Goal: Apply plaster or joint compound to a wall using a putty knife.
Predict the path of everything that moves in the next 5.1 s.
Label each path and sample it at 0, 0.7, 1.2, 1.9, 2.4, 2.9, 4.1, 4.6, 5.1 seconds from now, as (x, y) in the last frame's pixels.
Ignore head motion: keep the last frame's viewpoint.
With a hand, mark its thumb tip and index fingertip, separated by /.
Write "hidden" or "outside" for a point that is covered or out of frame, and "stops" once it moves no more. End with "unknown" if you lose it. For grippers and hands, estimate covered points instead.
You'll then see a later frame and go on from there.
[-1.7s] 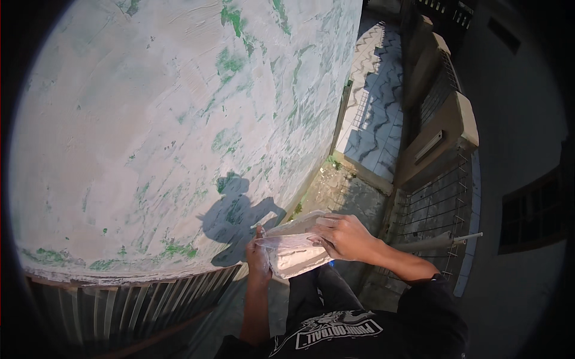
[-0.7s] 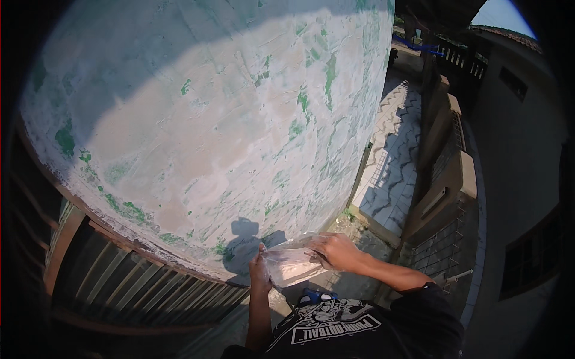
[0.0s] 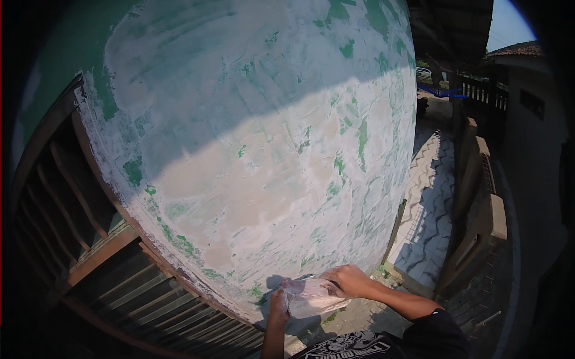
rectangular plastic tray of plaster: (314, 297) (319, 292) (324, 293) (320, 290) (310, 287) (304, 288) (337, 281) (334, 289) (324, 286)
wide red putty knife: (308, 288) (315, 278) (319, 271) (339, 247) (373, 142) (365, 149) (336, 267) (322, 272) (319, 287)
left hand: (283, 283)/(290, 281) (288, 273)/(293, 273) (293, 271)/(302, 272) (286, 269)/(299, 274) (271, 276)/(288, 277) (269, 282)/(284, 282) (301, 272)/(314, 275) (297, 274)/(312, 278) (291, 272)/(304, 278)
right hand: (327, 286)/(321, 277) (331, 278)/(326, 269) (336, 278)/(336, 268) (350, 255)/(344, 250) (376, 158)/(379, 149) (366, 166)/(371, 154) (353, 261)/(346, 264) (334, 272)/(333, 266) (335, 285)/(325, 281)

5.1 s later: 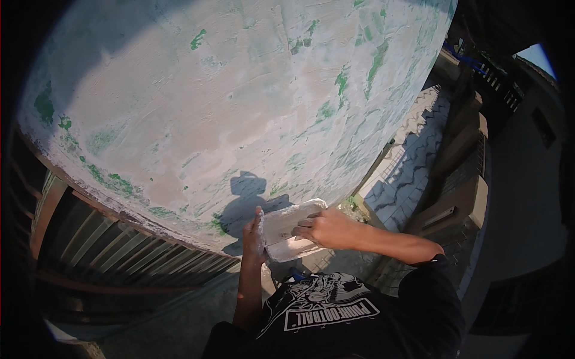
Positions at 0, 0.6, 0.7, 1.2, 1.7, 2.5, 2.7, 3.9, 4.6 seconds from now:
rectangular plastic tray of plaster: (296, 231) (292, 231) (293, 229) (298, 218) (281, 223) (285, 229) (285, 230) (303, 228) (299, 229)
wide red putty knife: (289, 235) (286, 235) (287, 230) (358, 136) (363, 79) (386, 54) (361, 64) (328, 168) (296, 238)
left hand: (258, 209)/(273, 216) (255, 210)/(268, 216) (255, 210)/(270, 215) (257, 199)/(273, 204) (239, 210)/(257, 209) (244, 217)/(261, 217) (247, 218)/(262, 221) (264, 213)/(277, 216) (258, 213)/(273, 217)
right hand: (310, 236)/(297, 229) (303, 239)/(295, 232) (304, 232)/(295, 224) (369, 131)/(359, 127) (360, 89)/(366, 77) (378, 70)/(385, 58) (353, 81)/(363, 63) (346, 173)/(340, 163) (319, 236)/(305, 231)

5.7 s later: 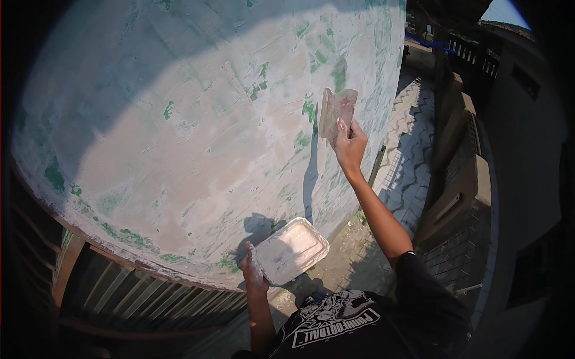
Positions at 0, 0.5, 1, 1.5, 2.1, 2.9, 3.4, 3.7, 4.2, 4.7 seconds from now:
rectangular plastic tray of plaster: (290, 251) (284, 253) (284, 254) (287, 252) (285, 252) (292, 249) (303, 250) (297, 249) (296, 255) (288, 255)
wide red putty knife: (338, 115) (315, 111) (311, 110) (306, 113) (299, 130) (290, 134) (292, 234) (292, 257) (285, 252) (282, 262)
left hand: (247, 245)/(264, 244) (243, 248)/(258, 247) (243, 250)/(258, 247) (249, 243)/(263, 243) (246, 245)/(261, 242) (254, 240)/(271, 238) (262, 233)/(277, 235) (259, 237)/(274, 241) (256, 243)/(272, 243) (250, 248)/(264, 249)
right hand: (339, 126)/(339, 116) (310, 135)/(319, 112) (301, 139)/(313, 115) (299, 137)/(310, 113) (298, 150)/(306, 129) (295, 156)/(297, 135) (314, 236)/(296, 231) (314, 250)/(293, 249) (306, 253)/(285, 251) (308, 259)/(286, 259)

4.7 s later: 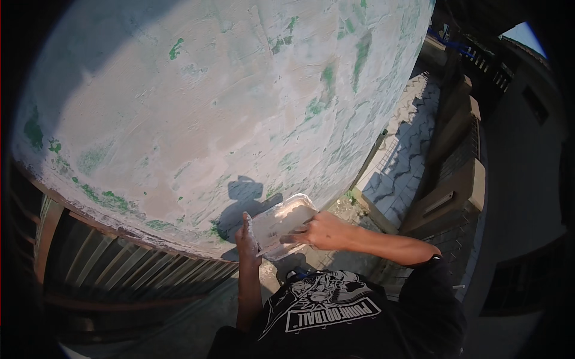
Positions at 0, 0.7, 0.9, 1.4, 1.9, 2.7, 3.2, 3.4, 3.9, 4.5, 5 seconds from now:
rectangular plastic tray of plaster: (284, 227) (278, 228) (277, 229) (284, 232) (289, 222) (295, 205) (313, 177) (314, 170) (300, 182) (298, 188) (294, 194)
wide red putty knife: (279, 235) (337, 80) (311, 96) (310, 110) (285, 220) (298, 197) (364, 117) (384, 76) (367, 53) (361, 63) (349, 77)
left hand: (245, 216)/(259, 218) (236, 217)/(257, 217) (237, 222)/(259, 221) (244, 224)/(269, 223) (248, 209)/(276, 211) (250, 191)/(276, 194) (271, 169)/(300, 175) (272, 164)/(300, 169) (260, 180)/(287, 181) (261, 186)/(283, 186) (259, 196)/(277, 193)
right hand: (307, 234)/(284, 232) (332, 102)/(342, 84) (309, 119)/(319, 95) (315, 132)/(320, 114) (317, 227)/(300, 215) (316, 211)/(309, 200) (375, 121)/(368, 112) (386, 84)/(386, 78) (357, 76)/(367, 60) (351, 84)/(364, 68) (341, 98)/(352, 82)

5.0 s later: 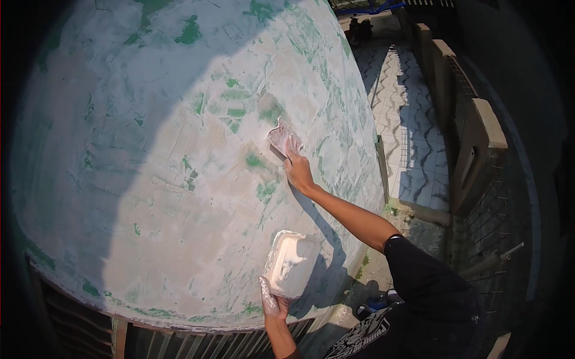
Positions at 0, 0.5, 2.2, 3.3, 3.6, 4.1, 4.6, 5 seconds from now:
rectangular plastic tray of plaster: (291, 264) (292, 267) (292, 291) (283, 290) (281, 292) (282, 295) (284, 296) (283, 301)
wide red putty knife: (284, 138) (285, 158) (284, 300) (282, 154) (261, 188) (269, 169) (270, 167) (268, 175)
left hand: (260, 279)/(278, 268) (261, 281)/(278, 271) (261, 304)/(277, 291) (251, 303)/(268, 291) (248, 304)/(267, 293) (250, 305)/(269, 295) (252, 306)/(269, 296) (252, 311)/(268, 300)
right hand: (289, 161)/(289, 141) (292, 176)/(291, 156) (308, 287)/(292, 296) (288, 175)/(286, 163) (274, 204)/(266, 187) (277, 192)/(269, 170) (278, 190)/(271, 171) (282, 195)/(271, 178)

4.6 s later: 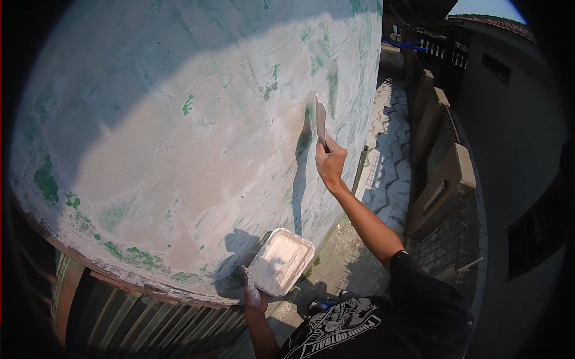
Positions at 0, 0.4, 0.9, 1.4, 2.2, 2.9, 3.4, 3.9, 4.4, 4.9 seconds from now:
rectangular plastic tray of plaster: (280, 262) (279, 267) (282, 269) (293, 274) (304, 281) (288, 285) (279, 289) (273, 301) (265, 312) (268, 315)
wide red putty knife: (321, 121) (314, 128) (320, 133) (304, 125) (294, 110) (270, 156) (276, 304) (270, 310) (265, 276) (296, 250)
left hand: (242, 270)/(261, 262) (242, 276)/(260, 266) (245, 278)/(263, 267) (257, 290)/(273, 277) (269, 297)/(282, 285) (252, 302)/(268, 287) (241, 304)/(258, 290) (237, 315)/(252, 302) (231, 330)/(243, 317) (233, 334)/(247, 321)
right hand: (318, 145)/(320, 126) (316, 152)/(318, 131) (316, 157)/(321, 135) (307, 149)/(309, 124) (294, 139)/(296, 115) (280, 184)/(276, 164) (305, 292)/(279, 301) (307, 298)/(280, 310) (282, 282)/(270, 270) (306, 261)/(299, 248)

